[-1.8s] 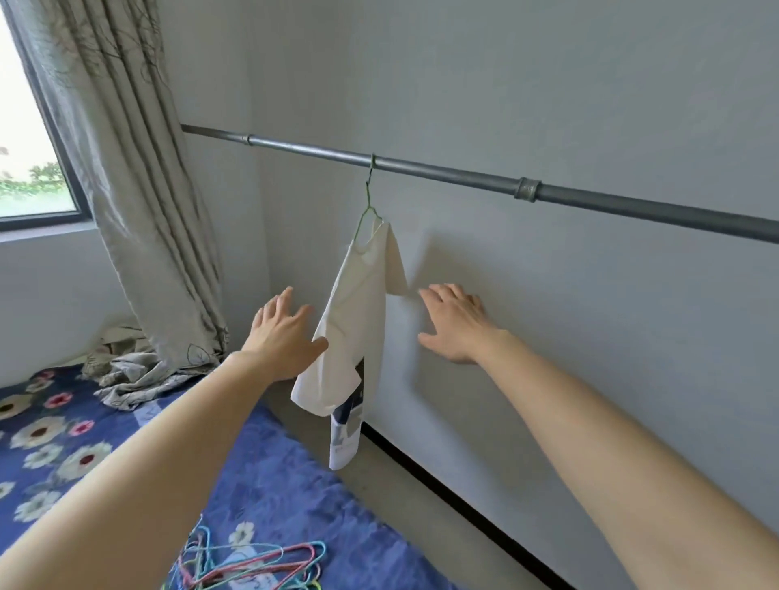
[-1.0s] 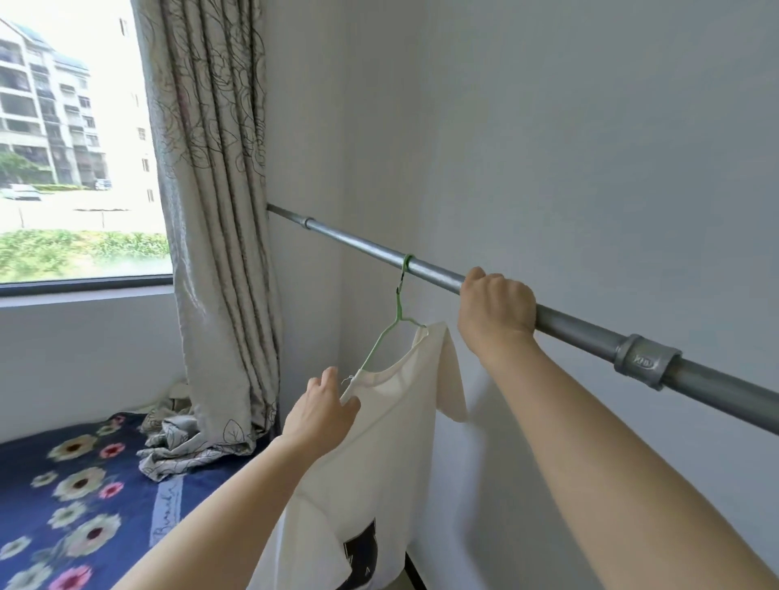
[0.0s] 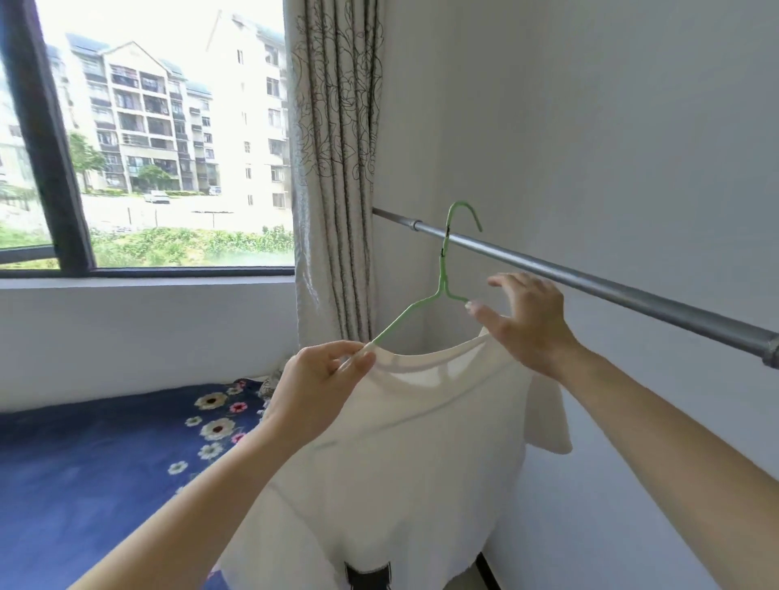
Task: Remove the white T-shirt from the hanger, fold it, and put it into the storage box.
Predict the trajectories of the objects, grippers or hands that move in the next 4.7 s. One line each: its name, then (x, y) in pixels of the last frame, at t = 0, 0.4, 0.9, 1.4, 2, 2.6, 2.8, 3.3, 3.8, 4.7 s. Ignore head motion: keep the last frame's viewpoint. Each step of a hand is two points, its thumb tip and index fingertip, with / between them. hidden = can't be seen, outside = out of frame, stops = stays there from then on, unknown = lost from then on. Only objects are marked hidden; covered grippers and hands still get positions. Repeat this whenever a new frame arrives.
white T-shirt: (402, 462) outside outside outside outside outside outside outside outside outside
green wire hanger: (436, 304) (231, 338) outside outside outside outside outside outside stops
left hand: (371, 349)/(380, 354) (97, 403)/(113, 418) outside outside outside outside outside outside outside outside
right hand: (468, 302)/(483, 286) (228, 288)/(262, 330) outside outside (161, 585)/(175, 574) outside outside outside outside outside

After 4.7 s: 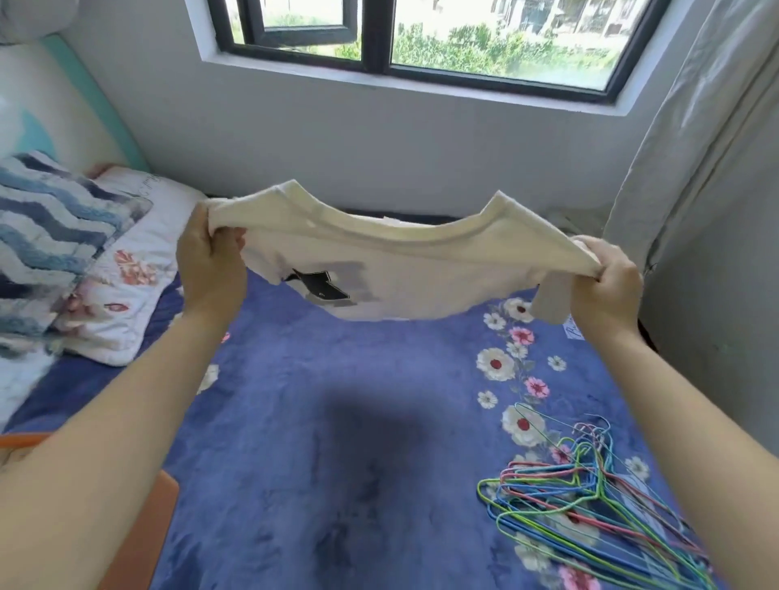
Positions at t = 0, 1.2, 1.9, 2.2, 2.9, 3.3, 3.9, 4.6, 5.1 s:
white T-shirt: (396, 262) (361, 486) (385, 516) (390, 513) (376, 527) (376, 532) (370, 516) (378, 515) (372, 518)
left hand: (225, 225)/(241, 218) outside outside (252, 584)/outside outside outside outside (426, 562)/(442, 573) outside/(427, 570)
right hand: (577, 256)/(559, 241) (507, 562)/outside outside outside outside outside outside outside outside/(461, 579)

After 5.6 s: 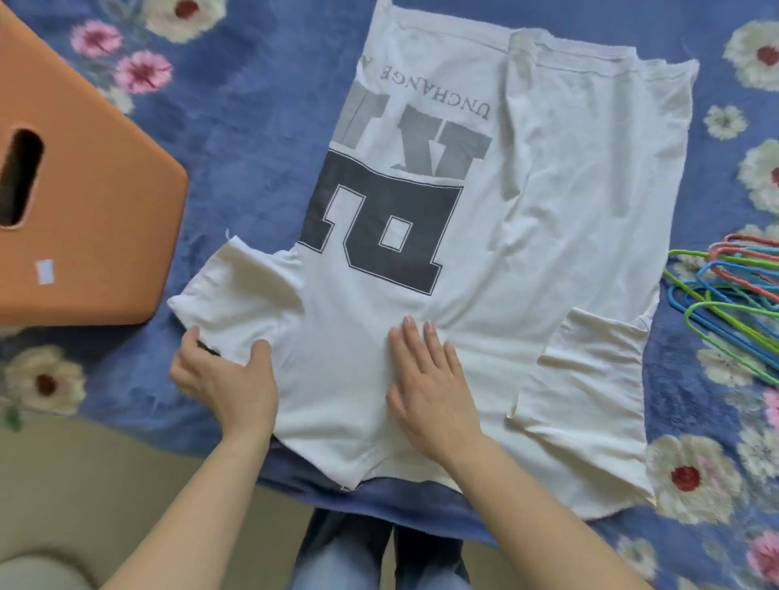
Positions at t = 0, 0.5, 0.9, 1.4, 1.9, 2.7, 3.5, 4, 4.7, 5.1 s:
white T-shirt: (487, 262) (454, 265) (478, 266) (481, 276) (488, 244) (482, 328) (482, 307) (476, 303) (468, 289) (470, 270)
left hand: (263, 345)/(204, 333) (266, 318)/(252, 333) (338, 370)/(347, 327) (271, 426)/(332, 388) (328, 363)/(322, 373) (364, 221)/(357, 227) (365, 153)/(358, 156) (334, 150)/(328, 125) (385, 183)/(380, 180) (385, 136)/(379, 118)
right hand: (401, 391)/(400, 346) (356, 376)/(342, 340) (417, 371)/(418, 338) (587, 536)/(563, 439) (579, 419)/(563, 425) (646, 290)/(643, 292) (648, 212)/(652, 216) (663, 229)/(673, 222) (596, 219)/(597, 227) (611, 182)/(627, 166)

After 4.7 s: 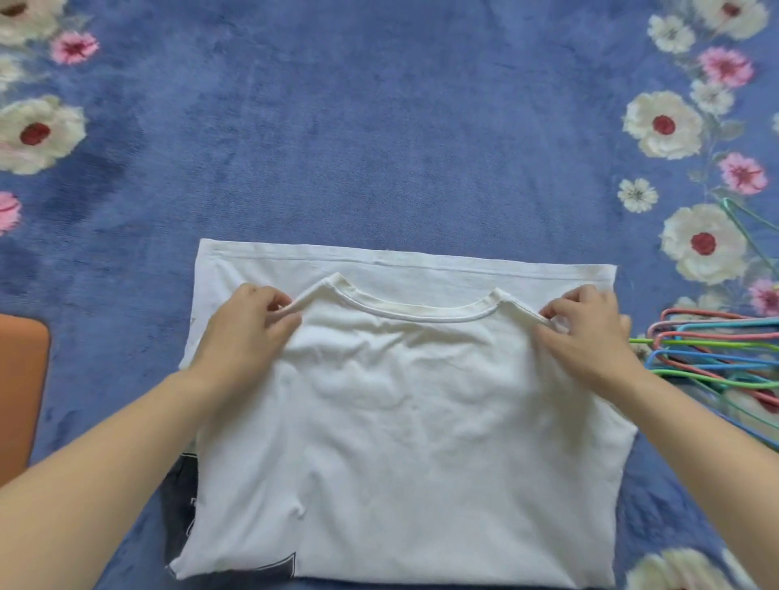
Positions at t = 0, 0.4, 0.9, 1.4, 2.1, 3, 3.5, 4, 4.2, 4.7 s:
white T-shirt: (408, 420) (407, 397) (412, 396) (413, 404) (406, 416) (353, 464) (349, 458) (237, 533) (217, 495) (231, 457)
left hand: (296, 310)/(290, 305) (287, 259)/(279, 237) (254, 339)/(254, 363) (201, 366)/(213, 394) (185, 491)/(161, 538) outside/(479, 550) outside/(539, 578) outside/(255, 541) outside/(113, 540) (102, 546)/(90, 520)
right hand: (532, 317)/(536, 320) (541, 278)/(553, 255) (602, 434)/(609, 428) (601, 432)/(602, 452) (593, 534)/(620, 548) (590, 492)/(589, 500) (578, 473)/(579, 465) (340, 388)/(351, 392) (142, 380)/(162, 364) (340, 465)/(368, 463)

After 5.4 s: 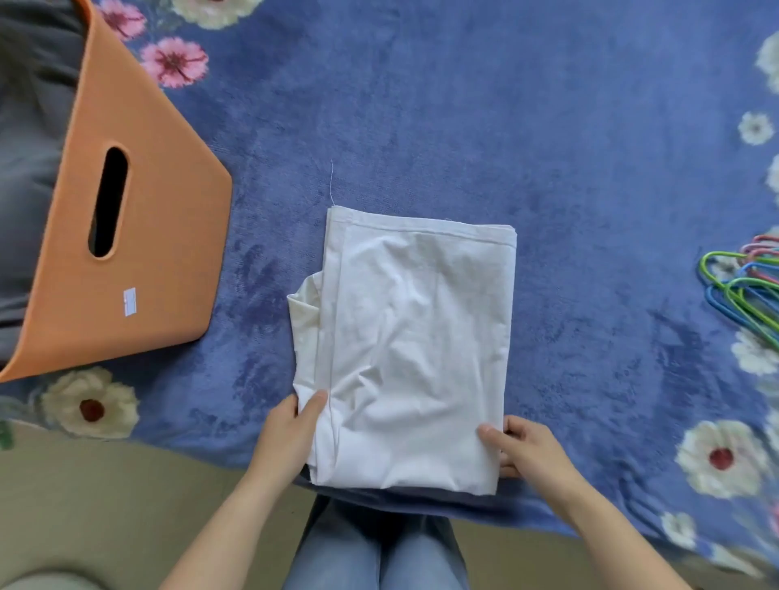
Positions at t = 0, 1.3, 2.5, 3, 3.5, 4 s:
white T-shirt: (411, 353) (422, 273) outside outside outside (27, 193)
left hand: (324, 391)/(324, 403) (351, 238)/(326, 250) unknown
right hand: (480, 430)/(489, 449) (484, 278)/(497, 306) outside outside outside (39, 164)/(45, 105)

